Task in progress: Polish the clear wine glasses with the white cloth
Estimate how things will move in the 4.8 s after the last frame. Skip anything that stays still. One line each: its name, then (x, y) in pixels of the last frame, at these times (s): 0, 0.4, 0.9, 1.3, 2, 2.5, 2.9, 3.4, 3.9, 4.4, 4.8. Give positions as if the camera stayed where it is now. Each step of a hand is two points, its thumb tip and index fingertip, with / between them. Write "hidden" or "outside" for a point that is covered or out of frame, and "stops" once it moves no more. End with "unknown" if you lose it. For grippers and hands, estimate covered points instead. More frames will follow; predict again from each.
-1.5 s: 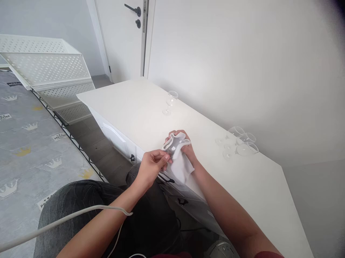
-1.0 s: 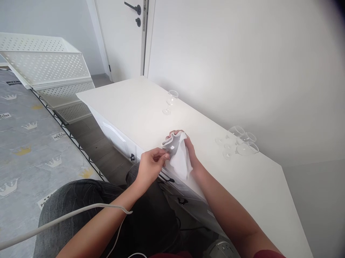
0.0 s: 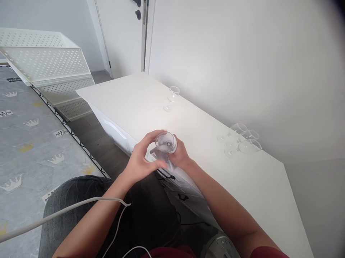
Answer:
white cloth: (163, 156) (159, 152) (161, 155) (162, 157) (160, 155) (174, 157) (185, 142) (175, 139) (173, 147) (179, 141) (175, 144)
clear wine glass: (165, 145) (157, 150) (162, 158) (162, 155) (156, 154) (154, 147) (155, 144) (151, 146) (164, 159) (162, 152) (154, 144)
left hand: (169, 160)/(164, 132) (168, 157)/(163, 140) (172, 163)/(172, 145) (173, 161)/(168, 144) (170, 162)/(163, 142) (166, 154)/(158, 138) (157, 147)/(149, 133) (164, 157)/(148, 134) (173, 170)/(176, 155) (171, 163)/(165, 141) (164, 156)/(158, 135)
right hand: (159, 150)/(160, 141) (159, 159)/(155, 148) unknown

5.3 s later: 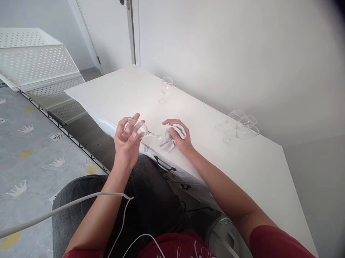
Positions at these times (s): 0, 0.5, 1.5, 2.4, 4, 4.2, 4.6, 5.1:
white cloth: (172, 137) (164, 147) (173, 144) (159, 147) hidden hidden (168, 135) (170, 110)
clear wine glass: (141, 130) (139, 131) (141, 130) (155, 126) hidden hidden (220, 131) (220, 131)
left hand: (139, 134)/(131, 119) (133, 131)/(133, 116) (138, 130)/(136, 114) (155, 137)/(145, 117) (153, 135)/(159, 136) (152, 135)/(159, 137) (152, 133)/(159, 138) (122, 131)/(132, 139)
right hand: (171, 128)/(167, 127) (157, 152)/(156, 141) (163, 142)/(169, 144) (157, 145)/(151, 138) unknown

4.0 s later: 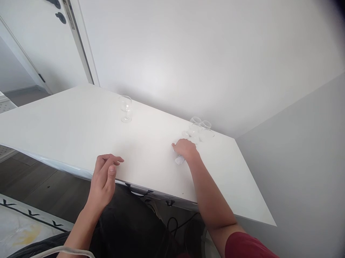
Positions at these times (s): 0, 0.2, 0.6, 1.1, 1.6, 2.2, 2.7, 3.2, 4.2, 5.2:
white cloth: hidden hidden (138, 155) (135, 129) (116, 168) (135, 145) (121, 153) (120, 141) (100, 166) (125, 132)
clear wine glass: (126, 108) (126, 108) (126, 108) (125, 109) (86, 161) (89, 162) (98, 161) (107, 157) (102, 166) (104, 158)
left hand: (114, 165)/(124, 162) (113, 166)/(125, 163) (110, 164)/(123, 165) (65, 173)/(84, 179) (65, 174)/(83, 155) (94, 173)/(105, 177) (97, 176)/(107, 179) (104, 174)/(102, 190) (94, 180)/(96, 179) (93, 179)/(94, 175)

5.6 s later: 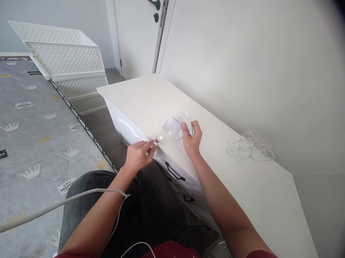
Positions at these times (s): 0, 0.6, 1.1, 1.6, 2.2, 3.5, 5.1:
white cloth: (178, 126) (173, 129) (166, 138) (171, 141) (168, 139) (172, 140) (167, 129)
clear wine glass: (166, 133) (162, 136) (162, 141) (168, 143) (165, 141) (169, 143) (167, 137)
left hand: (155, 146)/(154, 144) (152, 146)/(150, 147) (154, 147)/(152, 148) (160, 147)/(156, 156) (158, 145)/(156, 150) (161, 147)/(159, 154) (159, 144)/(159, 152)
right hand: (183, 124)/(186, 131) (172, 138)/(175, 135) (169, 136)/(167, 131) (176, 132)/(171, 134) (174, 129)/(169, 131) (179, 128)/(174, 132) (175, 133)/(172, 125)

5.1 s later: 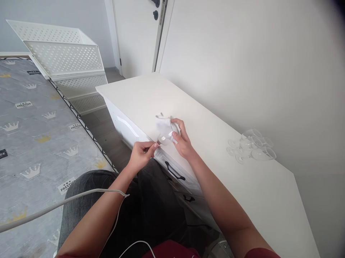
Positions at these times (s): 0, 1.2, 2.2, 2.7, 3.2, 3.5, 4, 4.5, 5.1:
white cloth: (166, 128) (170, 129) (169, 138) (167, 134) (161, 142) (160, 145) (157, 151) (159, 151) (169, 135)
clear wine glass: (166, 136) (167, 135) (166, 141) (165, 133) (157, 133) (157, 135) (149, 142) (149, 140) (148, 144)
left hand: (158, 143)/(158, 151) (158, 143)/(159, 149) (160, 148)/(159, 151) (160, 142)/(163, 149) (158, 142)/(161, 141) (159, 144)/(157, 141) (153, 149)/(149, 133) (152, 148)/(149, 131) (159, 156)/(146, 136)
right hand: (174, 132)/(172, 124) (184, 124)/(171, 120) (170, 130)/(163, 131) (172, 130)/(164, 125) (164, 140)/(156, 138) (156, 147)/(154, 140) (154, 154)/(153, 151) (157, 149)/(159, 151) (162, 135)/(162, 135)

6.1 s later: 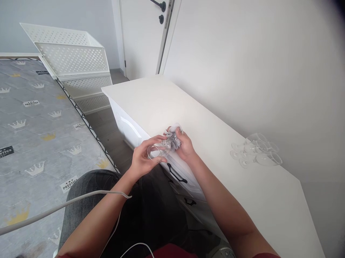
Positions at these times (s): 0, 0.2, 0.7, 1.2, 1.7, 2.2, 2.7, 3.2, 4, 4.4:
white cloth: (173, 138) (175, 139) (163, 146) (160, 144) (161, 143) (189, 151) (237, 177) (238, 175) stops
clear wine glass: (160, 149) (159, 149) (147, 139) (147, 132) (165, 125) (198, 137) (254, 166) (256, 163) stops
left hand: (168, 161)/(161, 144) (168, 162)/(161, 143) (161, 149)/(148, 129) (158, 147)/(140, 121) (152, 138)/(151, 136) (146, 135)/(138, 147) (143, 139)/(136, 149) (145, 146)/(138, 153) (148, 144)/(139, 152) (148, 144)/(139, 151)
right hand: (177, 126)/(169, 131) (177, 126)/(173, 134) (163, 146)/(160, 142) (160, 144)/(154, 139) (161, 144)/(156, 134) (189, 155)/(186, 145) (238, 180)/(235, 172) (239, 178)/(239, 171) stops

